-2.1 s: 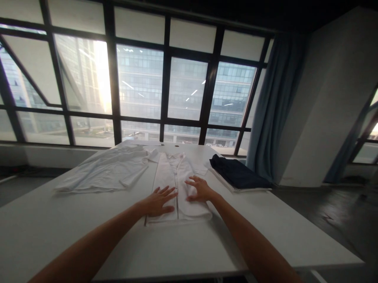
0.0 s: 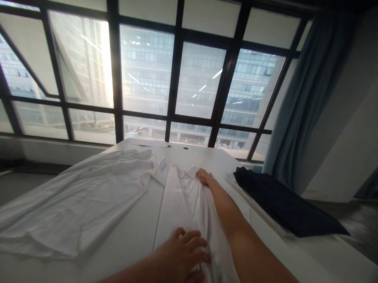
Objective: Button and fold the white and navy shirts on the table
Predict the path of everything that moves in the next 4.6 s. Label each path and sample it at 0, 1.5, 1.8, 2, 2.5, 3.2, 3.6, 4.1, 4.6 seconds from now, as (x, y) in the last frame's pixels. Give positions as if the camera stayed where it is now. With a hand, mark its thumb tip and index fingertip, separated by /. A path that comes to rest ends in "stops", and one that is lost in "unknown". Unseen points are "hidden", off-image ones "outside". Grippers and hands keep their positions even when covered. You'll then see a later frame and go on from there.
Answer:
folded white shirt: (190, 224) outside (222, 262) (200, 198) (190, 211) (191, 203) (196, 214) (195, 221) (197, 232)
left hand: (205, 282)/(213, 265) outside (161, 260)/(163, 253) (167, 191)/(167, 198) (170, 185)/(163, 188) unknown
right hand: (197, 172)/(197, 169) outside (276, 248)/(247, 228) (230, 189)/(224, 198) (206, 193)/(210, 195) (213, 191)/(218, 190) (228, 220)/(228, 216) (232, 244)/(230, 235) (197, 244)/(195, 217)

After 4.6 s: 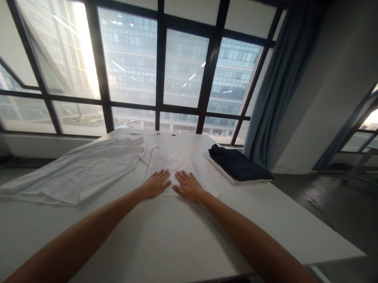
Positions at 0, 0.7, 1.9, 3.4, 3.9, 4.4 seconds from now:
folded white shirt: (171, 173) (171, 173) (170, 174) (245, 167) stops
white long-sleeved button-up shirt: (89, 170) (89, 170) (89, 170) (89, 170) (79, 168) (131, 174)
left hand: (171, 181)/(172, 173) (164, 164)/(161, 158) (154, 165)/(154, 161) (154, 168)/(155, 164) unknown
right hand: (173, 185)/(174, 174) (175, 162)/(179, 157) (187, 164)/(188, 164) (202, 160)/(209, 165) (210, 158)/(211, 157) (248, 129)/(255, 123)

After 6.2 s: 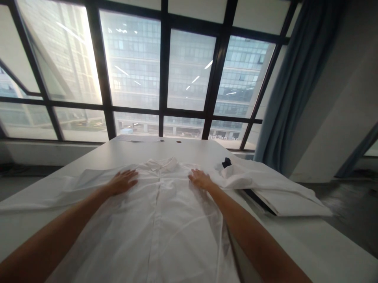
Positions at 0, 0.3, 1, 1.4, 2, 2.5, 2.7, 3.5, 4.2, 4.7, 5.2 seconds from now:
white long-sleeved button-up shirt: (157, 216) (157, 216) (162, 193) (161, 189) (163, 187) (164, 187) (164, 188) (165, 191) (164, 193) (162, 193) (161, 195)
left hand: (133, 179)/(135, 172) (139, 187)/(140, 180) (151, 165)/(154, 165) (152, 162)/(153, 159) (160, 167)/(164, 167) (164, 167)/(164, 169) (165, 168)/(165, 171) (165, 170)/(165, 171) stops
right hand: (191, 175)/(193, 171) (191, 182)/(194, 174) (177, 166)/(175, 164) (179, 165)/(181, 162) (171, 168)/(170, 165) (166, 172)/(165, 171) stops

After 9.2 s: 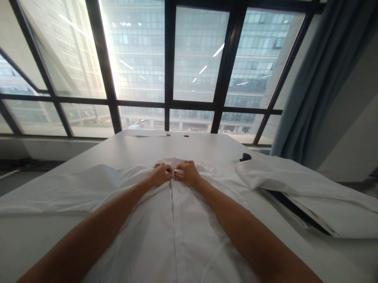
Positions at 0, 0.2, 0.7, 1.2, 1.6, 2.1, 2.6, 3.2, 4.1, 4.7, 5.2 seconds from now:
white long-sleeved button-up shirt: (174, 222) (173, 222) (173, 221) (173, 220) (173, 217) (175, 208) (177, 213) (177, 213) (178, 211) (177, 213) (177, 214)
left hand: (172, 173)/(172, 174) (172, 172)/(172, 174) (170, 173)/(170, 176) (171, 173)/(170, 171) (158, 162)/(158, 162) (162, 147)/(163, 140) (145, 177)/(143, 169) (129, 166)/(128, 161) (180, 179)/(176, 181) (179, 177)/(175, 185) (181, 176)/(177, 186)
right hand: (175, 173)/(176, 171) (176, 174)/(175, 172) (172, 173)/(175, 172) (175, 174)/(176, 171) (183, 166)/(183, 164) (187, 150)/(188, 143) (194, 177)/(201, 170) (212, 167)/(216, 164) (181, 183)/(180, 186) (180, 180)/(178, 184) (179, 181)/(179, 183)

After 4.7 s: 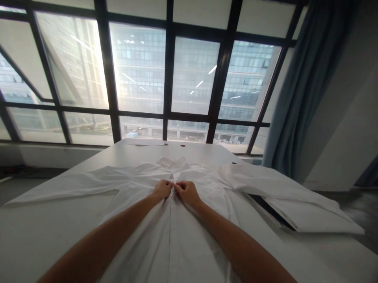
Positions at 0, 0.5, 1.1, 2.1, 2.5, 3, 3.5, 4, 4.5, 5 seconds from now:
left hand: (175, 183)/(172, 190) (177, 182)/(173, 191) (171, 185)/(173, 189) (173, 185)/(172, 191) (169, 187)/(168, 178) (160, 177)/(157, 171) (165, 208)/(165, 196) outside outside outside
right hand: (176, 185)/(174, 190) (175, 186)/(175, 189) (175, 187)/(174, 189) (177, 186)/(176, 189) (181, 184)/(183, 177) (181, 183)/(187, 172) (177, 217)/(176, 204) (248, 247)/(261, 252) (258, 269)/(249, 251) outside

